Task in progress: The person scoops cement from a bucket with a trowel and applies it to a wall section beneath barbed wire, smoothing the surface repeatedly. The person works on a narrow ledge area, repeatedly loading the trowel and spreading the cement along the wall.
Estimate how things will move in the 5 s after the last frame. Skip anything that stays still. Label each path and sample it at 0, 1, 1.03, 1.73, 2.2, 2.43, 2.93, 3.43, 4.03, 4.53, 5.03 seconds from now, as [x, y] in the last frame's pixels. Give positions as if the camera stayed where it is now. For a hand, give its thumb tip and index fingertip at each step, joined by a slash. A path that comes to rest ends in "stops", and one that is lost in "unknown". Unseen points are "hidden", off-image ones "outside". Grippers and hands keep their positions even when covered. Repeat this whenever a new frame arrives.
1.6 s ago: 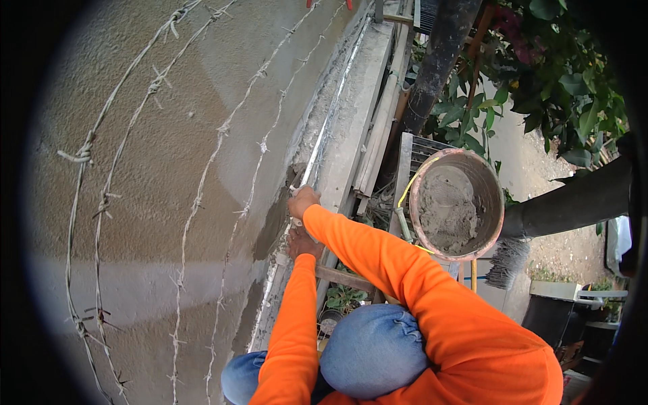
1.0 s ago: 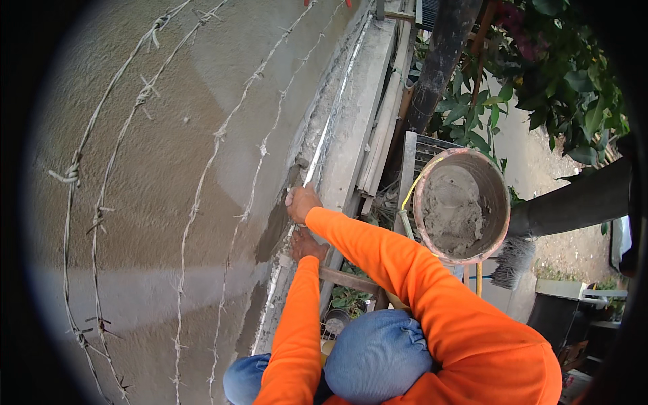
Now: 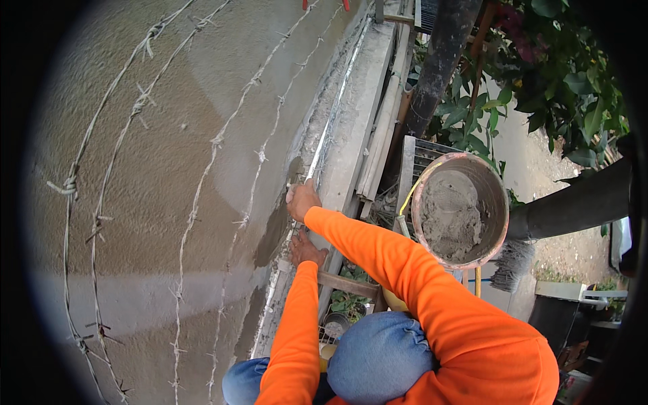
pointed steel trowel with wooden handle: [294, 184] [291, 217] [291, 219] [281, 219] [288, 216] [286, 215] [284, 214] [274, 219] [284, 202] [445, 152] [485, 209]
right hand: [291, 202]/[292, 199] [292, 231]/[300, 219] [290, 232]/[298, 220] [272, 236]/[279, 230] [285, 229]/[291, 222] [283, 226]/[287, 222] [280, 229]/[284, 222] [272, 239]/[276, 230] [284, 217]/[287, 210] [476, 198]/[473, 191] [518, 207]/[518, 198]

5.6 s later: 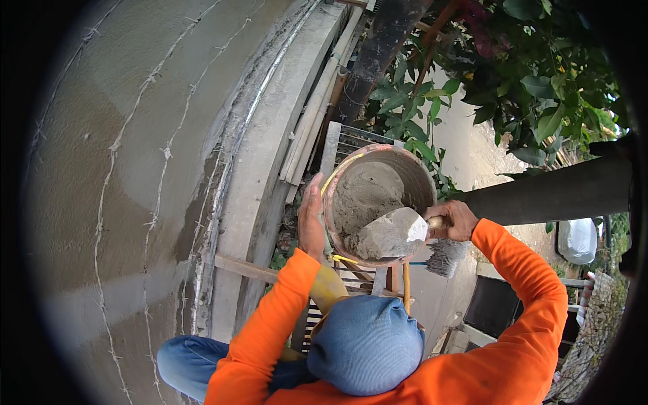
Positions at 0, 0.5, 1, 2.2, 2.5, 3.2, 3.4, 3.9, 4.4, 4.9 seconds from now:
pointed steel trowel with wooden handle: [400, 232] [290, 142] [230, 147] [218, 152] [222, 149] [222, 152] [217, 156] [209, 166] [218, 164] [206, 175]
left hand: [310, 187]/[320, 175] [232, 232]/[206, 217] [253, 239]/[217, 221] stops
right hand: [429, 236]/[426, 223] [325, 149]/[325, 139] [244, 152]/[246, 139] [232, 149]/[234, 139] [237, 148]/[236, 140] [238, 145]/[238, 141] [227, 146]/[227, 143] [220, 162]/[220, 156] [232, 157]/[232, 152] [221, 172]/[222, 163]

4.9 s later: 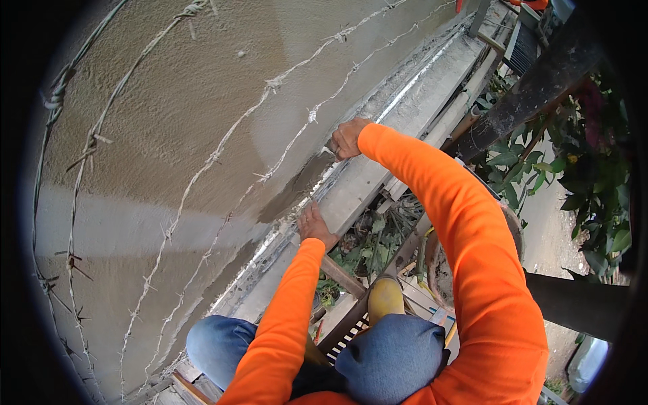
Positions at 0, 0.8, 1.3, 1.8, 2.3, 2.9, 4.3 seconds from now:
pointed steel trowel with wooden handle: [324, 154] [322, 142] [508, 231] [475, 276] [425, 181] [335, 139] [329, 157]
right hand: [341, 158]/[343, 150] [341, 145]/[343, 135] [537, 225]/[535, 209] [494, 291]/[499, 277] [461, 195]/[462, 180] [346, 141]/[354, 133] [352, 155]/[356, 146]

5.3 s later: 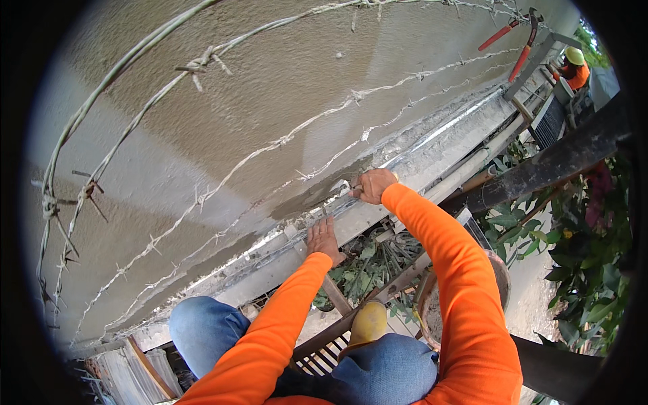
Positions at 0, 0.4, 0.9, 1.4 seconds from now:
pointed steel trowel with wooden handle: [338, 189] [345, 185] [489, 322] [435, 241]
left hand: [344, 256]/[327, 216] [341, 255]/[326, 215] [339, 249]/[326, 211] [320, 227]/[325, 186]
right hand: [354, 193]/[357, 186] [371, 194]/[376, 185] [497, 348]/[501, 346] [458, 310]/[471, 295]

